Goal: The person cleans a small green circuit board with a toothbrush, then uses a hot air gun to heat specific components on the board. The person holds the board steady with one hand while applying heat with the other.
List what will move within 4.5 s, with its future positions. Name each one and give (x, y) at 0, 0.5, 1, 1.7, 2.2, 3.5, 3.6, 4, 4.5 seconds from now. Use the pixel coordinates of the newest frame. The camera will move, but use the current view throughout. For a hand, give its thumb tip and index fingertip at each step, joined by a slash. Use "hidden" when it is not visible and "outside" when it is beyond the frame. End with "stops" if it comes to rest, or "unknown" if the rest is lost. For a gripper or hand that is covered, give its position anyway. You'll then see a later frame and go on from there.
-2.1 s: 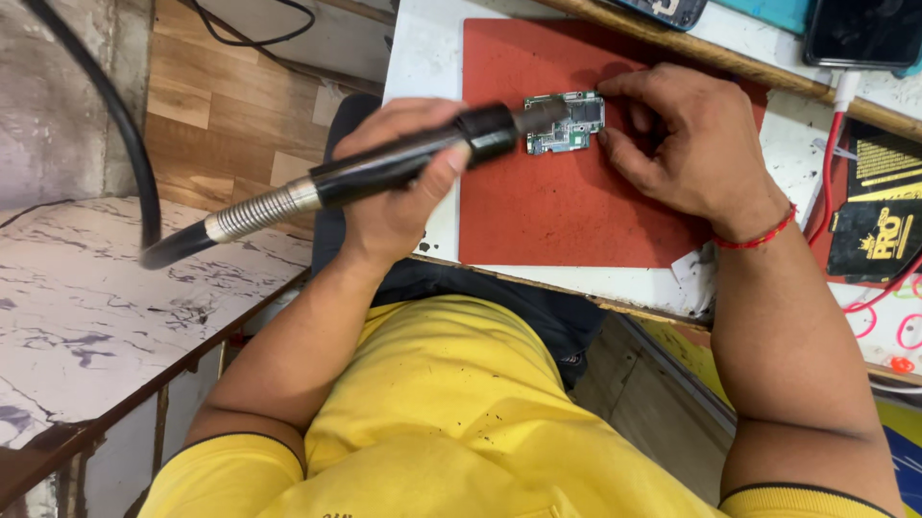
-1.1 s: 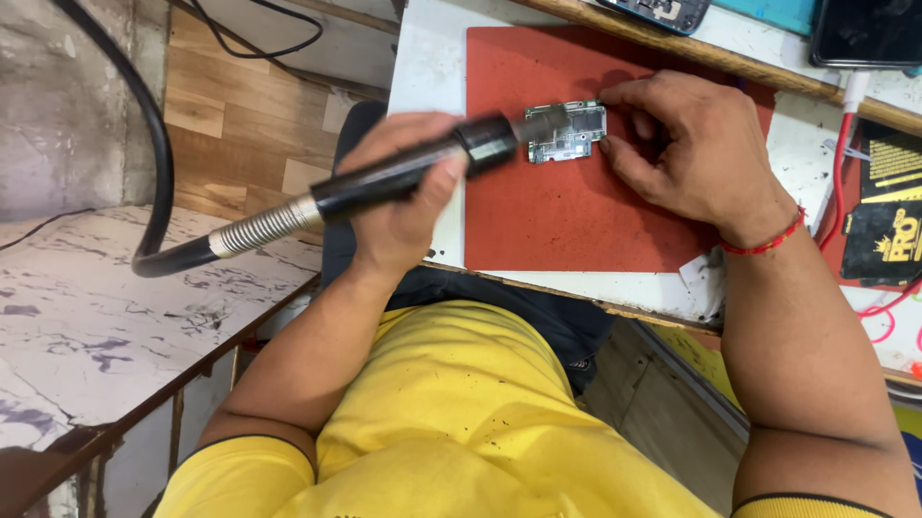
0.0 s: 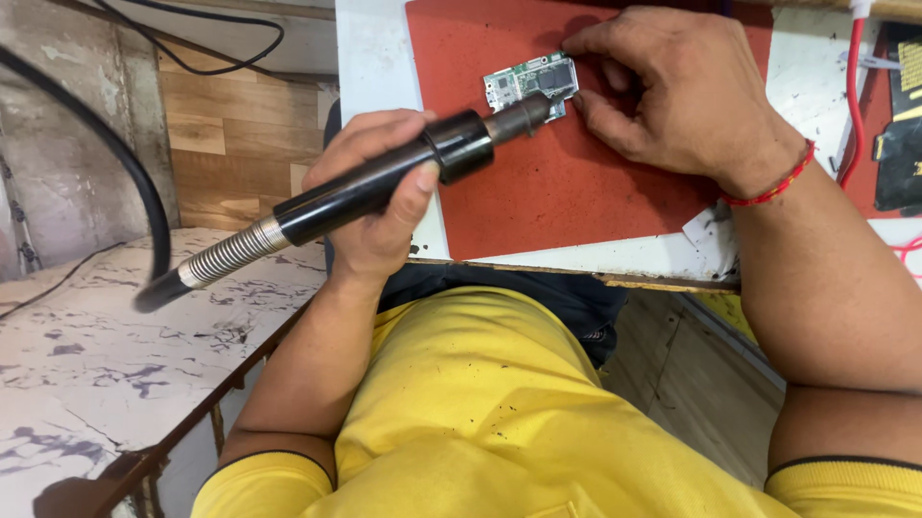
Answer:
black hot air gun: (367, 184) (355, 180) (347, 180) (349, 173) (354, 185) (345, 173) (348, 182) stops
left hand: (426, 158)/(409, 114) (424, 159)/(407, 116) (415, 158)/(401, 113) (414, 152)/(397, 109) (416, 154)/(399, 112) (411, 153)/(398, 113) (409, 151)/(396, 113) (410, 154)/(394, 112) (406, 149)/(387, 111)

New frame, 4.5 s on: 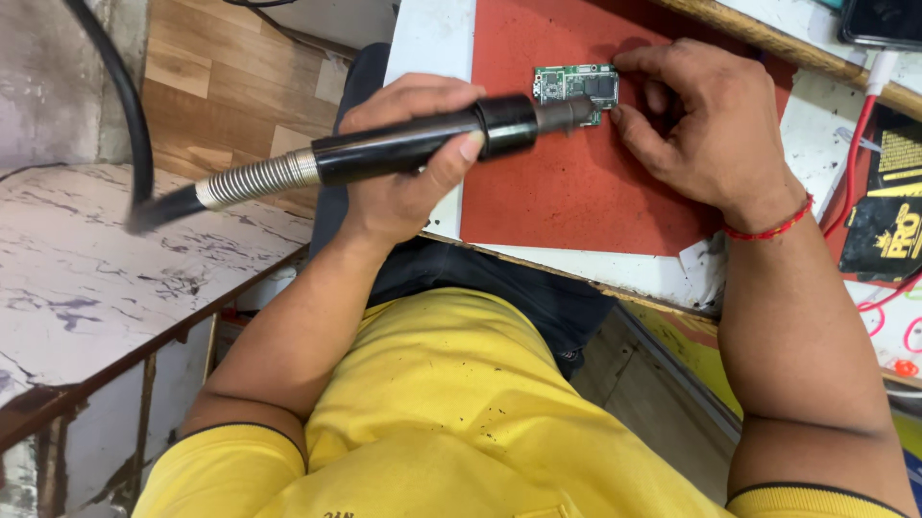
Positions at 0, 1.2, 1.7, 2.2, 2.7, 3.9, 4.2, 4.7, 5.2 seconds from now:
black hot air gun: (399, 147) (390, 134) (396, 128) (378, 118) (376, 129) (397, 143) (389, 131) (386, 129) (382, 124)
left hand: (470, 126)/(459, 86) (471, 122)/(462, 85) (474, 113)/(463, 80) (459, 106)/(453, 70) (451, 113)/(457, 89) (459, 115)/(450, 89) stops
right hand: (626, 112)/(629, 72) (628, 107)/(629, 70) (633, 105)/(633, 67) (629, 99)/(636, 61) (626, 108)/(624, 62) (619, 108)/(614, 68) (619, 105)/(616, 64) (624, 107)/(622, 58) (623, 106)/(624, 49)

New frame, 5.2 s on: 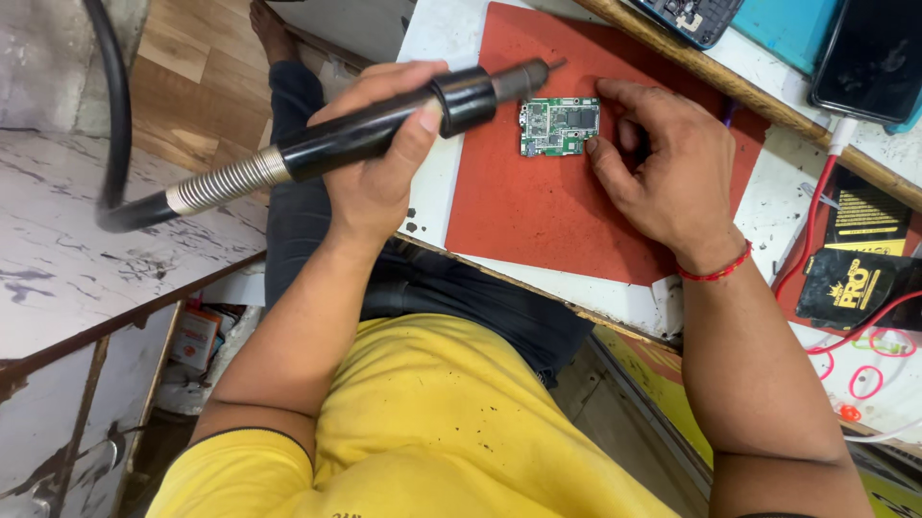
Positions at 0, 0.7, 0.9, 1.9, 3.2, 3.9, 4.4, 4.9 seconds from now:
black hot air gun: (364, 134) (377, 141) (370, 137) (379, 150) (369, 138) (379, 155) (395, 168) (395, 170)
left hand: (446, 130)/(441, 93) (456, 134)/(451, 100) (450, 130)/(447, 97) (453, 135)/(448, 106) (451, 131)/(448, 105) (460, 143)/(453, 108) (462, 152)/(455, 115) (463, 151)/(455, 113)

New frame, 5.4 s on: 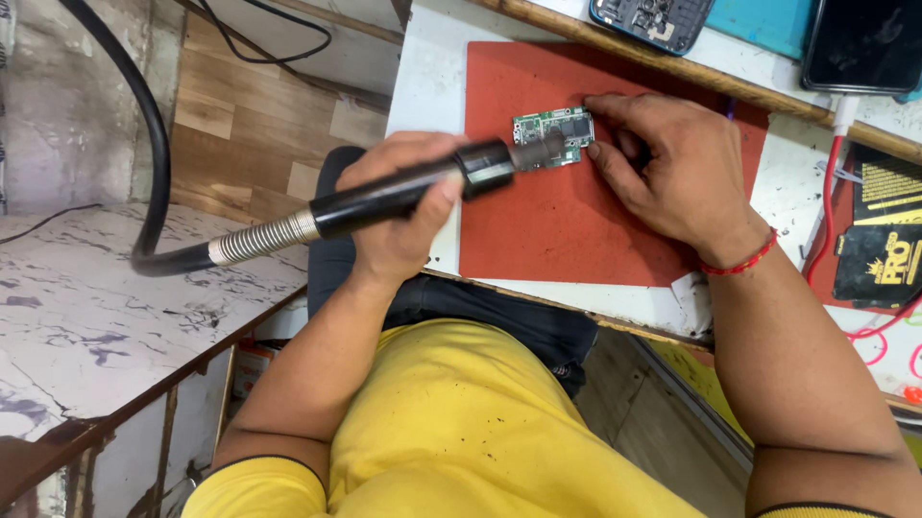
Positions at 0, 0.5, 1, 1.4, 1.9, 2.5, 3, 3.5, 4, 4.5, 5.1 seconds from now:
black hot air gun: (389, 197) (378, 183) (374, 186) (388, 192) (392, 186) (386, 196) (379, 193) (373, 181) (386, 193) (393, 204) (377, 190)
small green circuit board: (555, 135) (551, 140) (552, 139) (553, 140) (555, 138) (553, 137) (554, 146) (556, 143) (551, 147) (552, 147) (550, 155)
left hand: (460, 182)/(451, 147) (451, 169)/(440, 134) (444, 171)/(435, 140) (460, 181)/(449, 143) (462, 176)/(451, 139) (453, 173)/(441, 141) (454, 179)/(443, 148) (447, 171)/(436, 143) (452, 178)/(445, 154) stops
right hand: (598, 148)/(587, 100) (593, 150)/(585, 102) (593, 147)/(588, 104) (596, 153)/(585, 104) (589, 146)/(586, 104) (592, 148)/(587, 107) (594, 155)/(585, 109) (595, 153)/(587, 109) (599, 157)/(591, 111) (596, 163)/(587, 118) (594, 163)/(584, 120)

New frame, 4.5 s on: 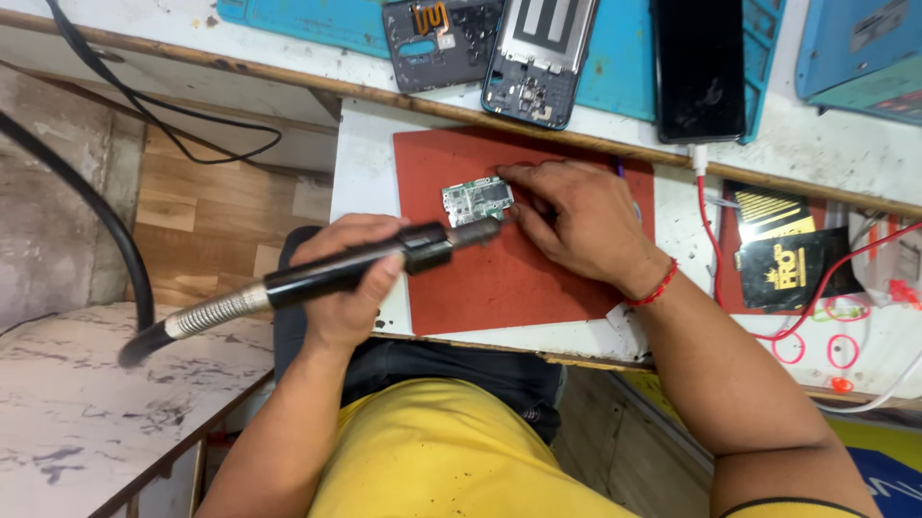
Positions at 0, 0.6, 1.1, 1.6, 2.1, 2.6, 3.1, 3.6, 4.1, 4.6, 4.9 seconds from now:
black hot air gun: (337, 272) (309, 268) (295, 287) (296, 293) (297, 294) (301, 299) (296, 299) (295, 292) (286, 285) (291, 291) (297, 309)
small green circuit board: (477, 200) (477, 207) (485, 193) (488, 182) (477, 198) (478, 196) (481, 192) (484, 203) (482, 202) (484, 203) (477, 199)
left hand: (390, 246)/(381, 222) (385, 243)/(373, 218) (388, 246)/(373, 220) (384, 247)/(370, 223) (394, 247)/(379, 223) (393, 250)/(377, 223) (393, 247)/(375, 223) (396, 251)/(381, 224) (393, 245)/(377, 222) (399, 252)/(382, 221) (402, 260)/(388, 229)
right hand: (517, 208)/(502, 172) (516, 208)/(500, 173) (518, 200)/(507, 161) (523, 194)/(518, 159) (518, 208)/(502, 173) (517, 207)/(505, 171) (518, 201)/(508, 166) (520, 203)/(502, 170) stops

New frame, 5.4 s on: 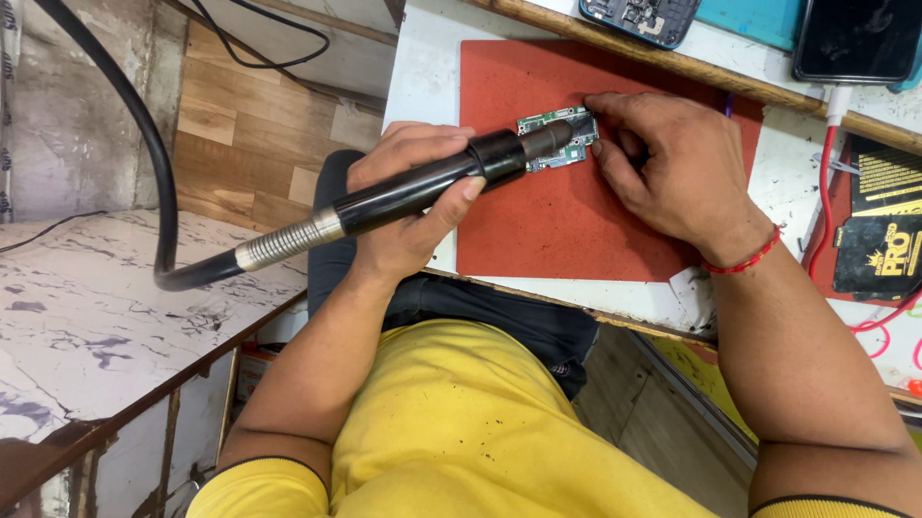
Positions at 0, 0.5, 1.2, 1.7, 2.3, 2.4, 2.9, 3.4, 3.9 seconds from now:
black hot air gun: (409, 191) (391, 180) (314, 214) outside hidden hidden hidden hidden hidden
small green circuit board: (559, 140) (561, 139) (567, 121) (572, 106) (572, 106) (572, 106) (579, 117) (578, 123) (584, 114)
purple toothbrush: (728, 105) (728, 105) (718, 125) (712, 137) (726, 119) (687, 156) (642, 141) (632, 134) (614, 140)
left hand: (477, 184)/(464, 147) (465, 173)/(450, 135) (371, 160)/(389, 129) outside outside (521, 100)/(502, 58) (562, 163)/(554, 98) (561, 166)/(551, 103) (565, 169)/(552, 107)
right hand: (601, 145)/(588, 99) (602, 148)/(594, 101) (585, 155)/(607, 79) (686, 177)/(732, 138) (724, 175)/(736, 155) (710, 193)/(719, 158) (635, 209)/(643, 153) (628, 216)/(611, 147) (634, 216)/(619, 148)

